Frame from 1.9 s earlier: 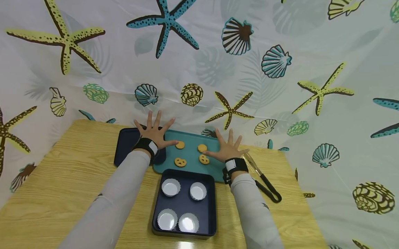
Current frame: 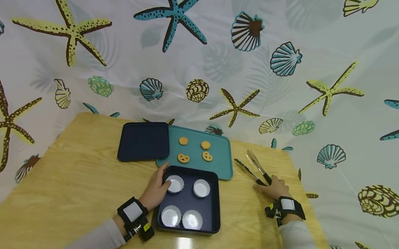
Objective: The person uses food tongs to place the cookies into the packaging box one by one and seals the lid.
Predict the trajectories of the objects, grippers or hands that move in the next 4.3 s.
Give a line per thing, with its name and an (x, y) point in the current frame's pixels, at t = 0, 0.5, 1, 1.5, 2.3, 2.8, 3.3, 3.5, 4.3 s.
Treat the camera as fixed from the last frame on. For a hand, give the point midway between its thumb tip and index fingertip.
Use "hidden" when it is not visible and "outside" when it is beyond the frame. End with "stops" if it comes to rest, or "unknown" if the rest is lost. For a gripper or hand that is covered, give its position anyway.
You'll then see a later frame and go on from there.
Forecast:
metal tongs with black handles: (260, 177) (260, 177) (252, 161) (228, 156) (222, 158) (221, 159) (220, 160) (219, 159) (199, 187)
round cookie: (206, 145) (206, 145) (206, 145) (206, 145) (206, 145) (205, 147) (203, 147) (200, 144) (175, 178)
right hand: (262, 176) (261, 176) (250, 162) (228, 156) (222, 158) (222, 158) (221, 158) (221, 158) (207, 186)

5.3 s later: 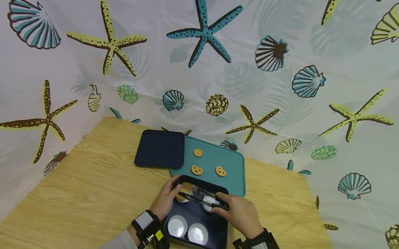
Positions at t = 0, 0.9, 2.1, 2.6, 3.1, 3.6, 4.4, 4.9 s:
metal tongs with black handles: (209, 199) (218, 189) (220, 163) (218, 161) (218, 161) (219, 165) (240, 196) (242, 207)
round cookie: (198, 153) (198, 153) (198, 153) (198, 153) (197, 153) (197, 153) (212, 180) (213, 193)
right hand: (214, 199) (224, 190) (223, 164) (219, 161) (219, 162) (224, 166) (247, 198) (247, 209)

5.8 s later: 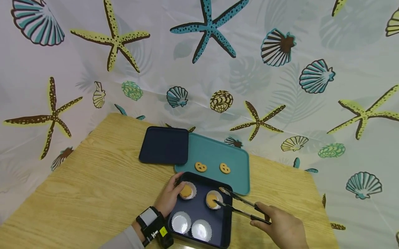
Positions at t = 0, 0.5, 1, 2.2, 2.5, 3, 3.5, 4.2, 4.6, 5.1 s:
metal tongs with black handles: (246, 208) (246, 208) (251, 190) (245, 183) (245, 183) (247, 184) (247, 184) (247, 183) (239, 187) (211, 224)
pretzel-shaped cookie: (225, 168) (225, 168) (225, 168) (228, 170) (230, 169) (229, 170) (230, 170) (231, 167) (217, 167) (183, 217)
right hand: (252, 210) (251, 209) (254, 193) (247, 185) (247, 184) (249, 185) (248, 187) (251, 185) (243, 188) (220, 221)

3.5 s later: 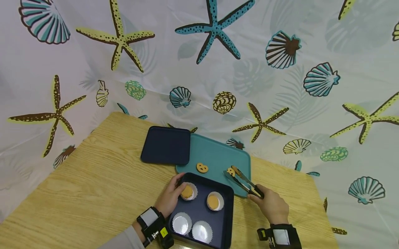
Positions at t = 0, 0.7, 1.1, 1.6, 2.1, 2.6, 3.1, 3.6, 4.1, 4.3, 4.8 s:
metal tongs with black handles: (248, 186) (249, 185) (241, 189) (212, 225) (209, 225) (209, 224) (221, 207) (229, 175) (227, 175) (226, 175) (223, 172)
pretzel-shaped cookie: (231, 172) (233, 169) (219, 169) (184, 218) (181, 220) (180, 224) stops
right hand: (250, 189) (252, 187) (244, 190) (221, 222) (218, 224) (218, 223) (229, 209) (237, 178) (232, 176) stops

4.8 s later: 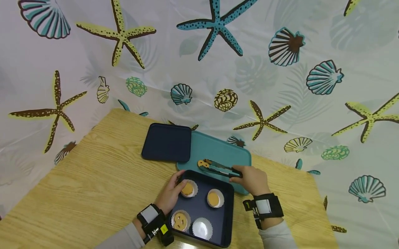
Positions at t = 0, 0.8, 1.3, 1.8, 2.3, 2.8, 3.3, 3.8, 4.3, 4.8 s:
metal tongs with black handles: (224, 170) (226, 171) (231, 175) (236, 198) (238, 220) (234, 225) (241, 205) (261, 188) (255, 189) (256, 191)
pretzel-shaped cookie: (203, 164) (205, 163) (207, 166) (205, 188) (204, 215) (203, 230) stops
right hand: (231, 172) (233, 172) (240, 177) (244, 197) (247, 218) (244, 221) (249, 205) (260, 189) (254, 189) (256, 189)

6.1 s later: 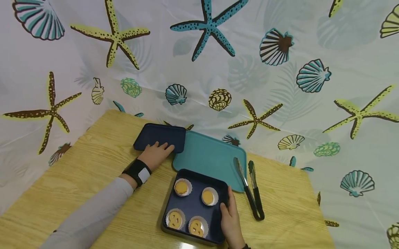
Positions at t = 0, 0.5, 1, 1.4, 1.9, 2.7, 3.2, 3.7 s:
dark blue square lid: (161, 138) (180, 137) (198, 198) (199, 203) stops
left hand: (171, 148) (163, 130) (179, 169) (184, 176) (183, 177) (186, 177) (190, 173) (190, 168)
right hand: (226, 190) (226, 190) (229, 187) (226, 195) (221, 195) (222, 196) (225, 182) (227, 178)

